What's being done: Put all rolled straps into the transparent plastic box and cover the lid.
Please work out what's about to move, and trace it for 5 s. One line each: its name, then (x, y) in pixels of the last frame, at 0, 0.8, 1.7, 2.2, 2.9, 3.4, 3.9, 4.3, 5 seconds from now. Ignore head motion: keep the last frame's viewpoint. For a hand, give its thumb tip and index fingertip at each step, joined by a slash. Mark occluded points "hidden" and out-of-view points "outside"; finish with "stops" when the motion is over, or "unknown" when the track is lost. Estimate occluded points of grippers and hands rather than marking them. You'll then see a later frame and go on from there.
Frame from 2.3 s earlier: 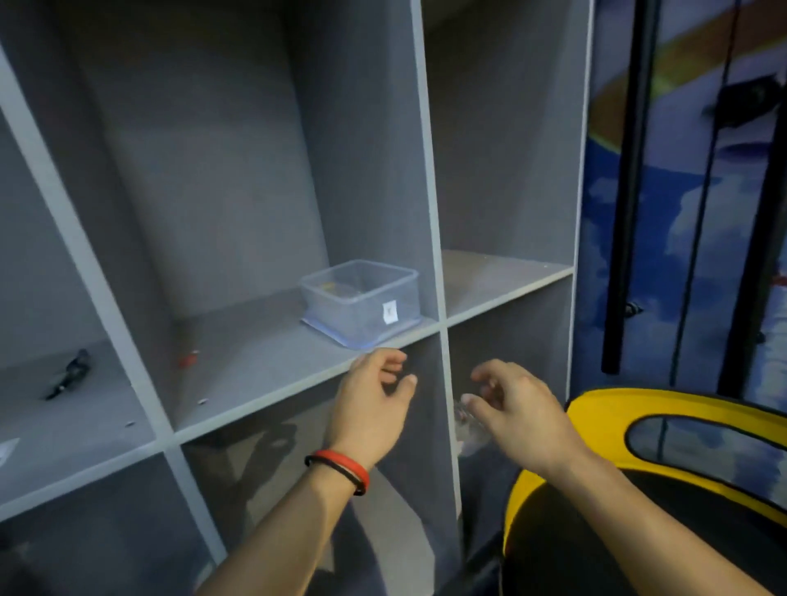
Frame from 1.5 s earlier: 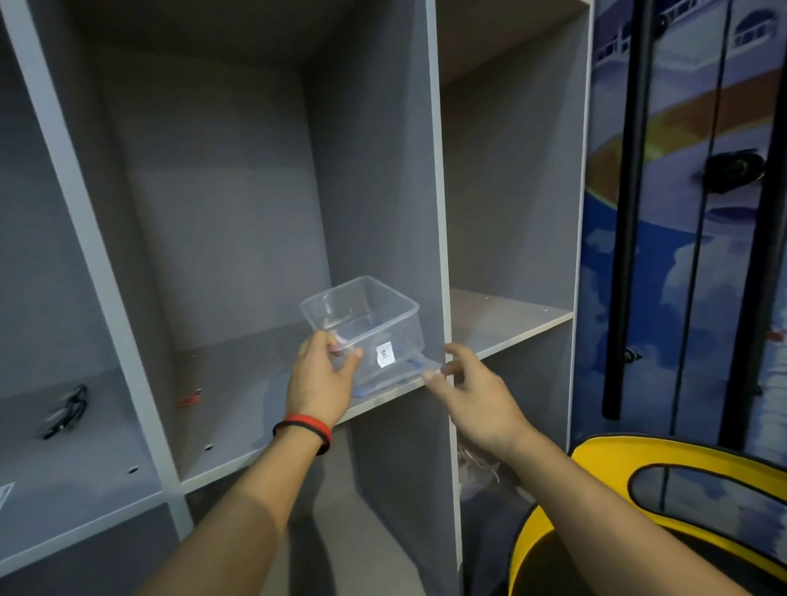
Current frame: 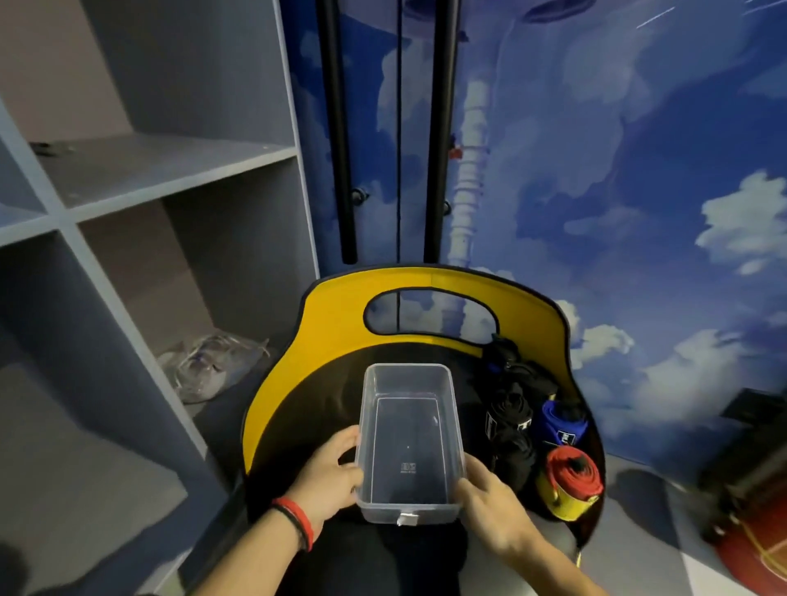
transparent plastic box: (409, 442) (413, 447) (398, 439) (400, 457) (407, 469) (413, 469) stops
small black rolled strap: (514, 462) (498, 445) (438, 391) (388, 397) (372, 405) (373, 402) (376, 404) (378, 402) (383, 402)
black rolled strap with white label: (508, 413) (508, 413) (508, 413) (508, 413) (508, 413) (508, 413) (508, 413) (492, 416) (415, 386)
left hand: (363, 473)/(370, 425) (369, 452)/(365, 434) (356, 477)/(349, 432) (358, 483)/(351, 438) (370, 501)/(356, 432) (364, 423)/(370, 372) (378, 424)/(381, 389) (378, 426)/(384, 391) (386, 423)/(387, 389)
right hand: (459, 484)/(437, 461) (497, 460)/(499, 425) (431, 407)/(431, 373) (397, 414)/(386, 379) (372, 428)/(376, 391) (388, 428)/(382, 393) (400, 415)/(395, 403) (488, 424)/(498, 385) (411, 414)/(418, 366)

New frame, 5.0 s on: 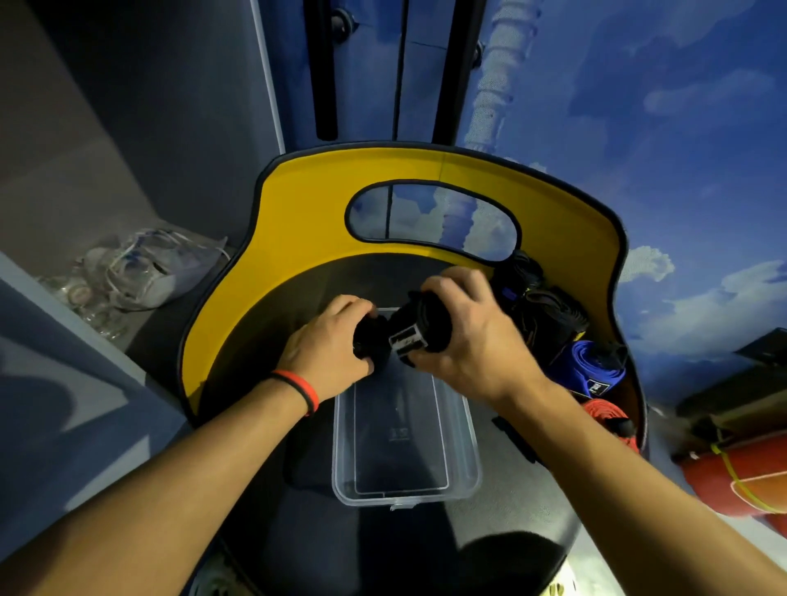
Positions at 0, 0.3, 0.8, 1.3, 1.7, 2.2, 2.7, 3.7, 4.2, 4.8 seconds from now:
small black rolled strap: (370, 338) (368, 339) (368, 334) (373, 336) (387, 356) (387, 372) (387, 371) (374, 349) (367, 338) (367, 338)
black rolled strap with white label: (419, 326) (410, 346) (406, 343) (408, 343) (418, 345) (416, 335) stops
red and yellow rolled strap: (609, 424) (609, 424) (609, 424) (609, 424) (609, 424) hidden hidden (419, 394) (382, 407) (370, 396)
left hand: (371, 359)/(375, 316) (369, 362)/(374, 316) (383, 362)/(372, 322) (387, 364)/(389, 308) (371, 353)/(413, 322) (352, 352)/(413, 325) (354, 353)/(414, 326) (352, 353)/(401, 326) (342, 354)/(403, 325) (343, 353)/(384, 344)
right hand: (409, 357)/(422, 293) (405, 369)/(413, 320) (404, 358)/(408, 297) (419, 374)/(425, 327) (440, 378)/(439, 321) (563, 451)/(551, 401) (543, 417)/(553, 399) (400, 386)/(395, 340) (378, 402)/(379, 363) (390, 425)/(374, 365)

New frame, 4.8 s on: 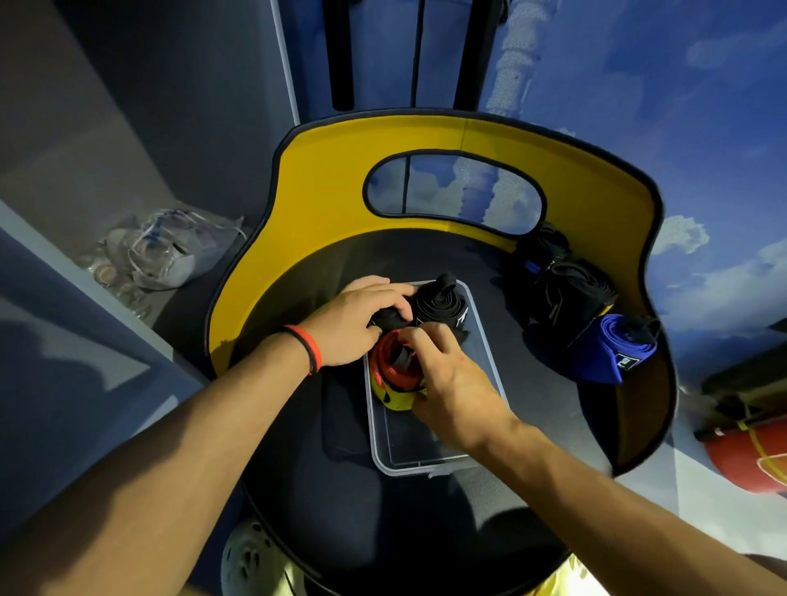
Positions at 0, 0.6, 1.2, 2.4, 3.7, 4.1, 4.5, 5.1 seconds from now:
red and yellow rolled strap: (397, 367) (399, 360) (409, 362) (417, 359) (411, 357) (405, 358) (408, 357) hidden
blue rolled strap: (617, 347) (617, 347) (617, 347) hidden (446, 377) (432, 359) (439, 359) (456, 355)
left hand: (365, 328)/(407, 318) (405, 366)/(416, 327) (427, 395)/(414, 338) (426, 373)/(415, 344) (408, 363)/(417, 362) (413, 369)/(413, 337) (417, 369)/(425, 315) (446, 388)/(448, 326)
right hand: (414, 397)/(398, 338) (421, 379)/(412, 329) (427, 373)/(434, 346) (595, 359)/(579, 321) (436, 400)/(442, 354) (418, 395)/(449, 351) (451, 393)/(460, 346) (483, 376)/(483, 349)

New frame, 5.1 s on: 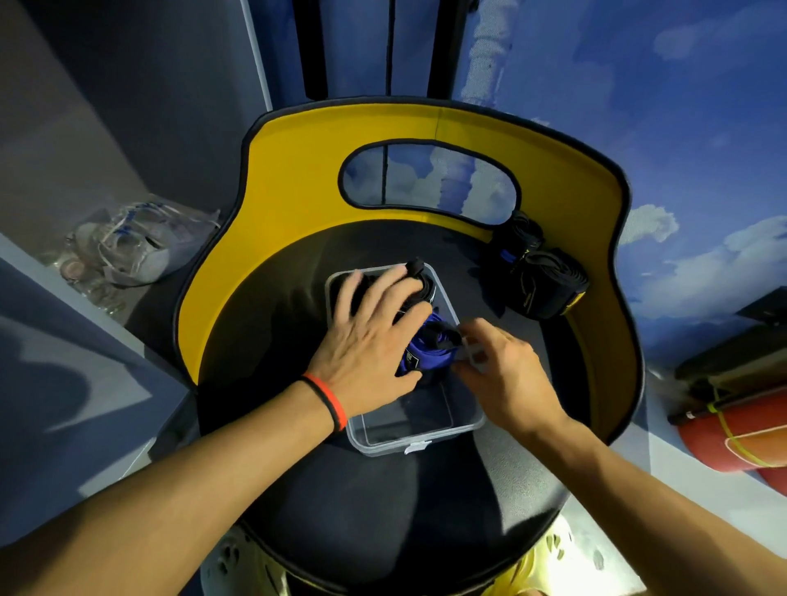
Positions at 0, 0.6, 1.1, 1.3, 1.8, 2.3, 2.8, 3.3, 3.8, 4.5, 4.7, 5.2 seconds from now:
large black rolled strap with yellow label: (550, 283) (550, 283) (556, 269) (545, 275) (537, 289) (519, 311) (410, 383) (390, 407) (371, 404) (388, 412) stops
left hand: (420, 377)/(421, 315) (423, 370)/(424, 321) (414, 350)/(425, 316) (411, 344)/(425, 313) (409, 343)/(423, 314) (408, 342)/(423, 313) (372, 337)/(403, 322) (378, 328)/(406, 320) (366, 330)/(404, 320) (390, 342)/(408, 322) (387, 347)/(412, 321) (427, 376)/(418, 343)
right hand: (457, 364)/(456, 338) (464, 347)/(472, 346) (477, 306)/(523, 274) (514, 313)/(559, 262) (515, 314)/(549, 288) (495, 339)/(537, 284) (410, 433)/(408, 343) (391, 457)/(369, 361) (363, 413)/(367, 371) (414, 399)/(410, 378) (428, 389)/(429, 376) (503, 282)/(509, 248)

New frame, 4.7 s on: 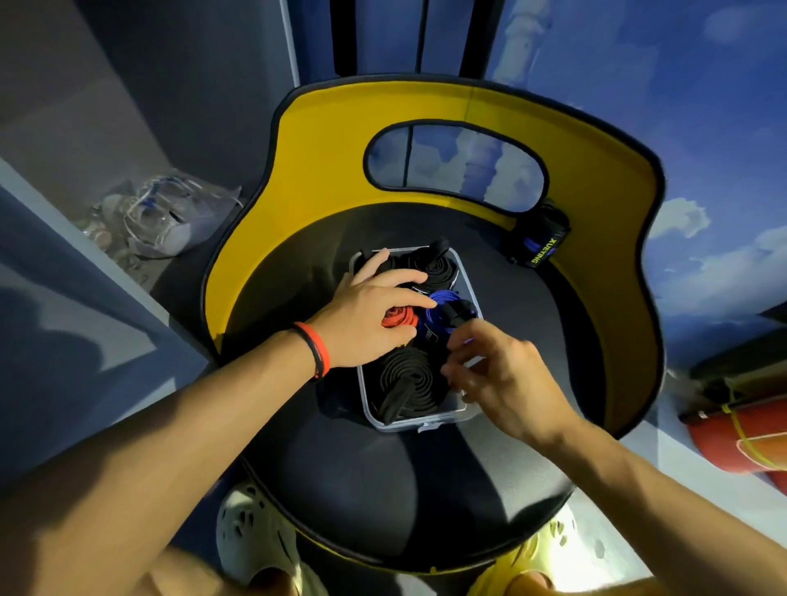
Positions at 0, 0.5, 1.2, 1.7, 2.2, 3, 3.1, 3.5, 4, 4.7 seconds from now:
black rolled strap with blue label: (539, 236) (538, 235) (535, 253) (507, 271) (458, 289) (473, 354) (473, 355) (485, 365) (460, 358) (442, 370)
left hand: (408, 327)/(435, 302) (448, 356)/(440, 324) (447, 349)/(439, 321) (454, 336)/(441, 322) (446, 318)/(440, 243) (449, 369)/(457, 318) (440, 368)/(451, 315) (451, 390)/(428, 363) (439, 388)/(422, 365) (438, 393)/(440, 328)
right hand: (447, 370)/(450, 357) (527, 269)/(535, 234) (524, 261)/(549, 246) (503, 294)/(507, 245) (469, 337)/(477, 278) (468, 338)/(483, 319) (469, 334)/(479, 324) (482, 341)/(474, 333) (452, 366)/(469, 341) (444, 396)/(446, 349)

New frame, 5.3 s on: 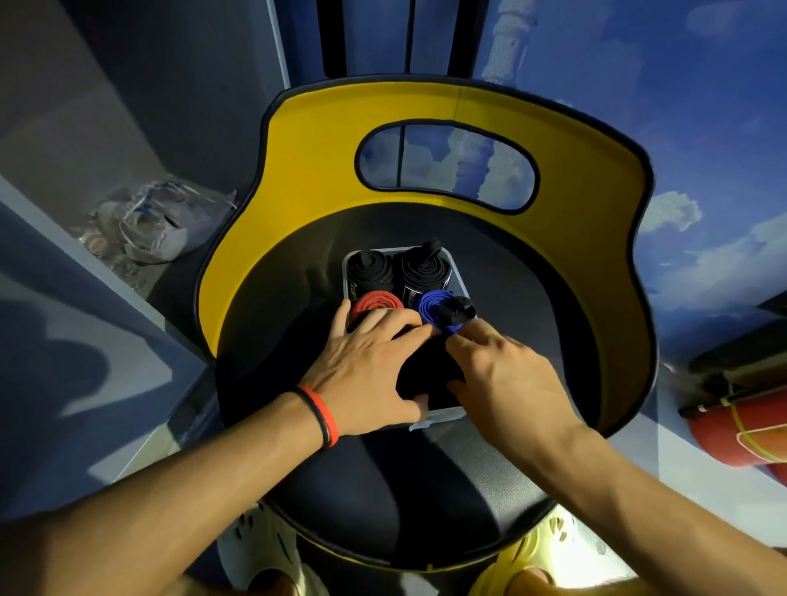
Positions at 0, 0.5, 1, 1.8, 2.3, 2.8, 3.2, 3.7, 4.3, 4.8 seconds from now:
clear lid with blue rim: hidden hidden hidden hidden hidden outside outside outside outside (334, 204)
black rolled strap with blue label: (433, 369) (449, 370) (457, 379) stops
left hand: (429, 397)/(434, 326) (436, 371)/(429, 328) (439, 369)/(427, 302) (392, 311)/(398, 288) (394, 305)/(404, 278) (328, 281)/(332, 244) outside unknown
right hand: (463, 386)/(452, 361) (466, 375)/(452, 364) (475, 331)/(463, 320) (438, 292)/(418, 259) (432, 289)/(421, 261) (395, 301)/(387, 270) (67, 210)/(61, 160) unknown

